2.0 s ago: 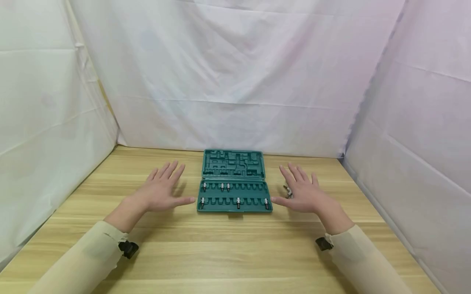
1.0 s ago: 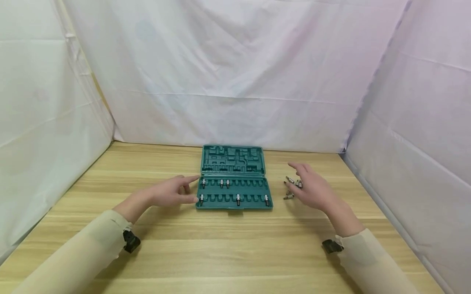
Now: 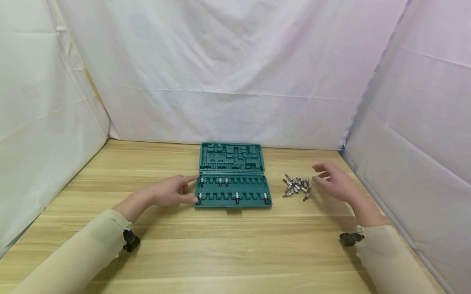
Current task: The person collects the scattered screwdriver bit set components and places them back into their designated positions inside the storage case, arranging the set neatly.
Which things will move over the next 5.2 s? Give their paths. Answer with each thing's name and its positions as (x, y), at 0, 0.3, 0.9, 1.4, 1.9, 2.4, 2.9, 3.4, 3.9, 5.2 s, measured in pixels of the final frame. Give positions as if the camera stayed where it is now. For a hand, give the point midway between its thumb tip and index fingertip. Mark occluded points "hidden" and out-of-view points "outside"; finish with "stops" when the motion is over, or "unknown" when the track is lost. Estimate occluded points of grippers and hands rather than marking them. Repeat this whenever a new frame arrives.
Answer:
silver socket bit with dark tip: (306, 197) (306, 197) (306, 197) (306, 197) (307, 198) (305, 198) (306, 198) (306, 192) (305, 185) (302, 171)
right hand: (314, 173) (316, 183) (318, 182) (316, 191) (311, 198) (309, 200) (309, 201) (310, 194) (308, 187) (304, 169)

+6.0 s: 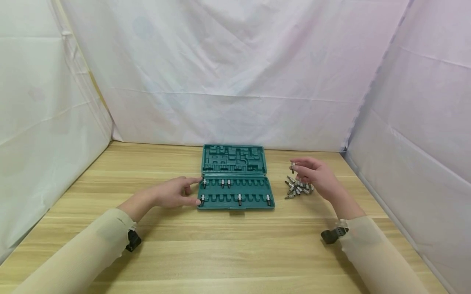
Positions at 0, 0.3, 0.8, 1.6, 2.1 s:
silver socket bit with dark tip: (293, 167) (287, 166) (273, 165) (249, 169) (235, 167)
right hand: (294, 164) (287, 163) (272, 163) (250, 168) (235, 166)

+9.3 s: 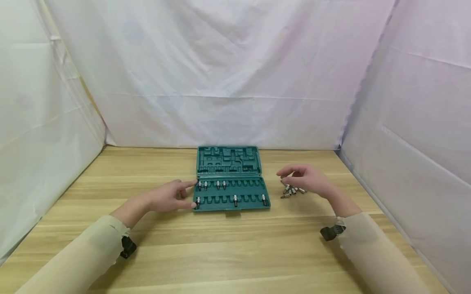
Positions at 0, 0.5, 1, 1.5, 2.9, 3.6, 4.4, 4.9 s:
silver socket bit with dark tip: (306, 189) (306, 189) (306, 189) (307, 189) (289, 177) (269, 171) (262, 168) (258, 166)
right hand: (281, 179) (305, 180) (312, 187) (312, 190) (292, 176) (271, 170) (263, 167) (258, 164)

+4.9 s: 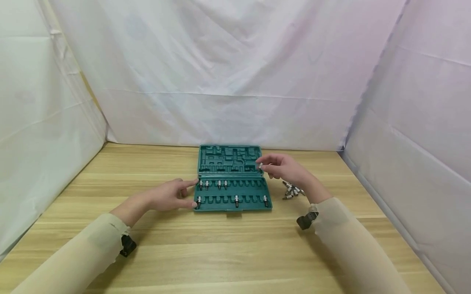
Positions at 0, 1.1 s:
silver socket bit with dark tip: (261, 167) (247, 165)
right hand: (260, 164) (246, 163)

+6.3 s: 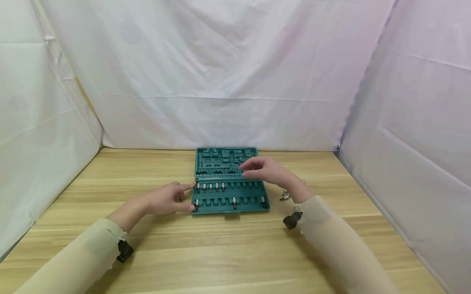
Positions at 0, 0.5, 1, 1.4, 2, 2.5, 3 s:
right hand: (242, 172) (274, 174) (300, 175) (306, 179) (306, 183) stops

